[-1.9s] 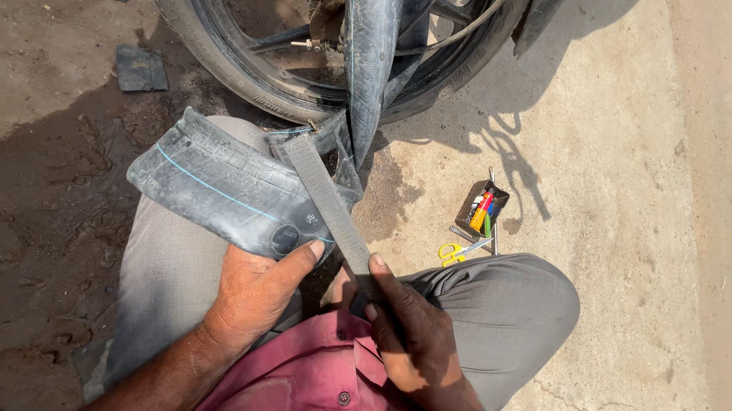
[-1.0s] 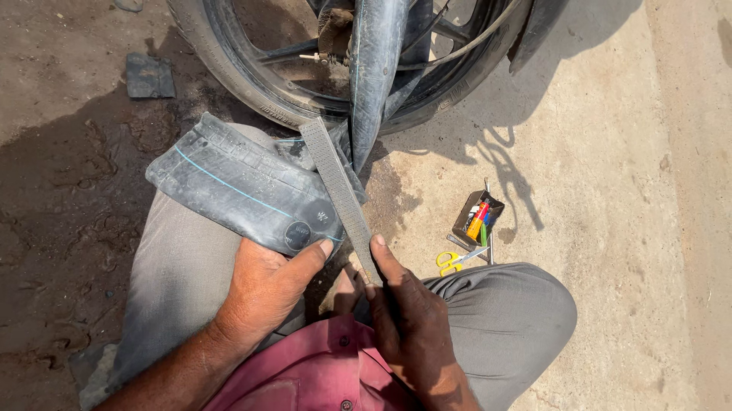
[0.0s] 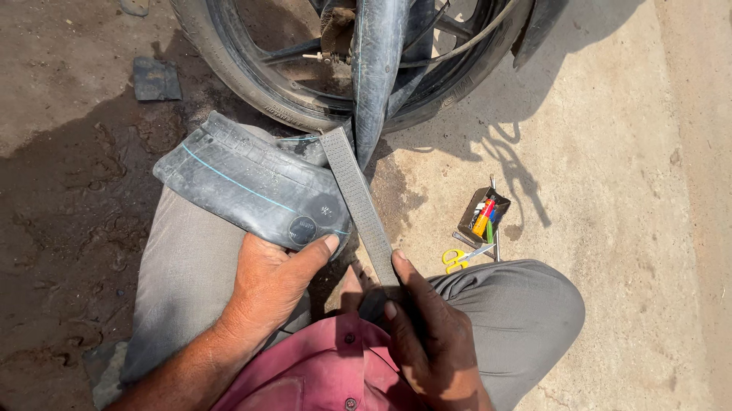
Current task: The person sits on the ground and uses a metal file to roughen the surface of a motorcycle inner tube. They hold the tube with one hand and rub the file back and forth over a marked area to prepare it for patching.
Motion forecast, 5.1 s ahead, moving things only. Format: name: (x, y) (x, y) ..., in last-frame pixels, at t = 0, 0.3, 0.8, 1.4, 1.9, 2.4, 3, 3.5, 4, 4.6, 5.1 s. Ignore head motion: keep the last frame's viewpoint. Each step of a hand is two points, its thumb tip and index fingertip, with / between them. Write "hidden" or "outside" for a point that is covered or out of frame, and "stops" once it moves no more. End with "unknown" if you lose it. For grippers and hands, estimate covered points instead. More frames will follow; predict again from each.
flat metal file: (367, 223) (356, 210) (356, 205) (372, 253) (366, 228) (358, 197) (354, 218) (355, 248) (352, 238) (373, 124) (308, 127)
grey rubber inner tube: (297, 192) (298, 193) (298, 192) (296, 195) (296, 192) (302, 191) (301, 187) (308, 185) (308, 182) (300, 186) (281, 197)
left hand: (331, 243)/(330, 215) (330, 244)/(332, 218) (330, 244)/(332, 217) (328, 243)/(327, 215) (331, 243)/(330, 213) (333, 246)/(335, 214) (328, 239)/(332, 210) (323, 239)/(330, 212) (325, 238)/(333, 216) (297, 252)/(313, 223) (275, 255)/(244, 143)
right hand: (391, 307)/(398, 257) (381, 298)/(389, 249) (382, 293)/(391, 243) (387, 312)/(393, 256) (392, 310)/(398, 260) (377, 279)/(387, 227) (382, 298)/(386, 249) (376, 301)/(376, 250) (379, 299)/(379, 251) (360, 199)/(358, 180) (302, 170)/(304, 156)

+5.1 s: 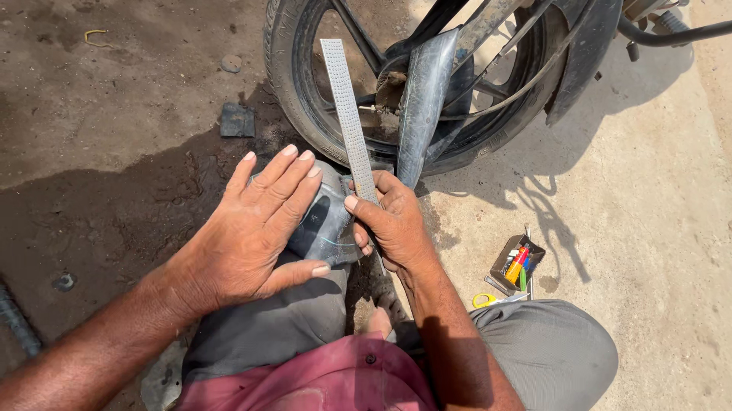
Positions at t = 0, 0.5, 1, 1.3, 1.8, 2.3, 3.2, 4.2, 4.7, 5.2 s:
flat metal file: (359, 163) (356, 165) (384, 161) (368, 165) (375, 165) (369, 168) (337, 149) (360, 166) (381, 150) (370, 149)
grey rubber inner tube: (332, 217) (321, 216) (329, 218) (322, 208) (322, 209) (318, 209) (314, 202) (326, 208) (330, 207) (322, 205)
left hand: (323, 264)/(311, 170) (288, 223)/(261, 145) (304, 267)/(279, 176) (308, 265)/(276, 172) (288, 221)/(251, 166) (290, 237)/(254, 150) (288, 207)/(271, 149) (320, 247)/(298, 153) (319, 248)/(295, 153) (315, 251)/(294, 159)
right hand: (350, 198)/(353, 187) (346, 197)/(349, 189) (376, 205)/(378, 194) (368, 203)/(362, 190) (359, 194)/(357, 179) (360, 212)/(359, 195) (333, 194)/(332, 183) (357, 204)/(352, 188) (367, 193)/(364, 179) (362, 189)/(356, 178)

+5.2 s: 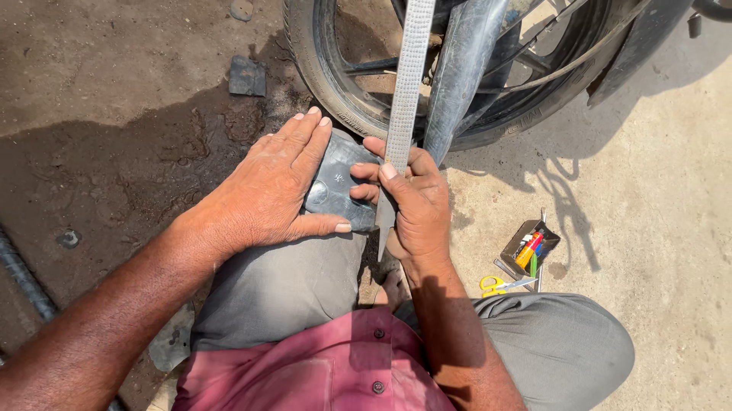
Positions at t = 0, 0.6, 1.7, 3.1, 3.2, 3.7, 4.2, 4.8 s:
flat metal file: (401, 123) (385, 142) (378, 125) outside outside (624, 63) (433, 95) (392, 130)
grey rubber inner tube: (343, 182) (337, 180) (341, 176) (362, 178) (362, 178) (358, 177) (355, 179) (340, 168)
left hand: (334, 231)/(315, 129) (280, 128)/(259, 116) (325, 178)/(300, 111) (241, 150)/(232, 154) (247, 149)/(230, 134) (344, 201)/(313, 96) (343, 225)/(317, 109) (344, 227)/(317, 109)
right hand: (390, 168)/(383, 155) (375, 172)/(371, 164) (368, 170)/(364, 150) (565, 180)/(587, 152) (646, 180)/(665, 161) (543, 167)/(521, 138) (402, 162)/(412, 129) (369, 165)/(364, 151)

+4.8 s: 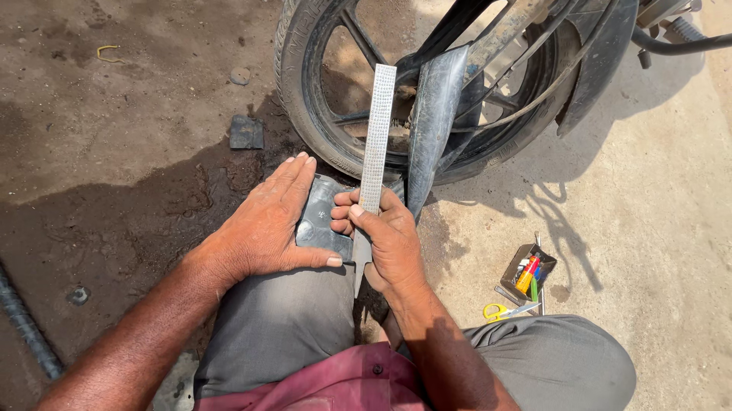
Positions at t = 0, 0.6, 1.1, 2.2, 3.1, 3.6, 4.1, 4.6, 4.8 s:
flat metal file: (373, 174) (345, 180) (344, 183) stops
right hand: (355, 206)/(350, 194) (344, 233)/(349, 200) (346, 234)/(358, 196) (349, 236)/(357, 202) stops

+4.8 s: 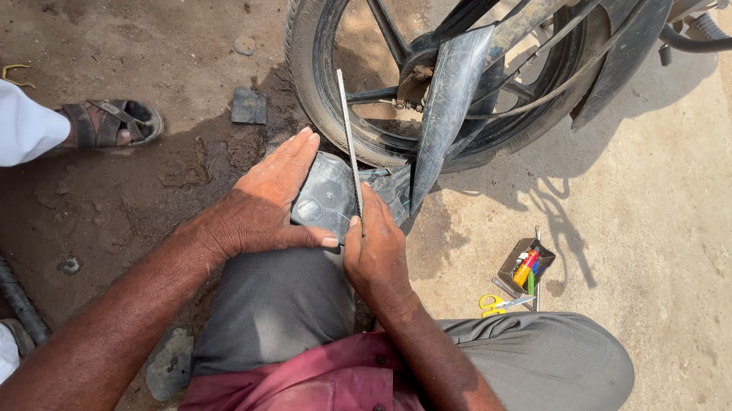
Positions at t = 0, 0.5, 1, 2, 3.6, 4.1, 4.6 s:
flat metal file: (355, 170) (352, 165) (351, 162) (368, 158) (379, 157) stops
grey rubber inner tube: (336, 194) (336, 195) (337, 195) (343, 197) (351, 202) stops
right hand: (358, 221)/(367, 185) (357, 219)/(364, 207) (361, 215)/(367, 177) (372, 211)/(377, 172) (379, 206)/(386, 167) (379, 208)/(386, 171) (379, 209)/(384, 173)

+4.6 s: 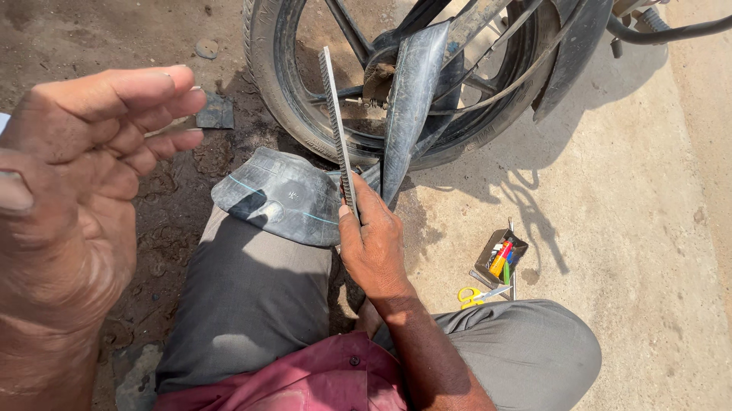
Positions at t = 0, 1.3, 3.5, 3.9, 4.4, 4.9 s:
flat metal file: (343, 160) (327, 172) (351, 150) stops
left hand: (37, 197)/(153, 89) (266, 176)/(246, 121) unknown
right hand: (348, 209)/(350, 173) (330, 214)/(334, 176) (348, 198)/(345, 170) (348, 198)/(348, 165) (346, 198)/(348, 163) (347, 198)/(344, 171)

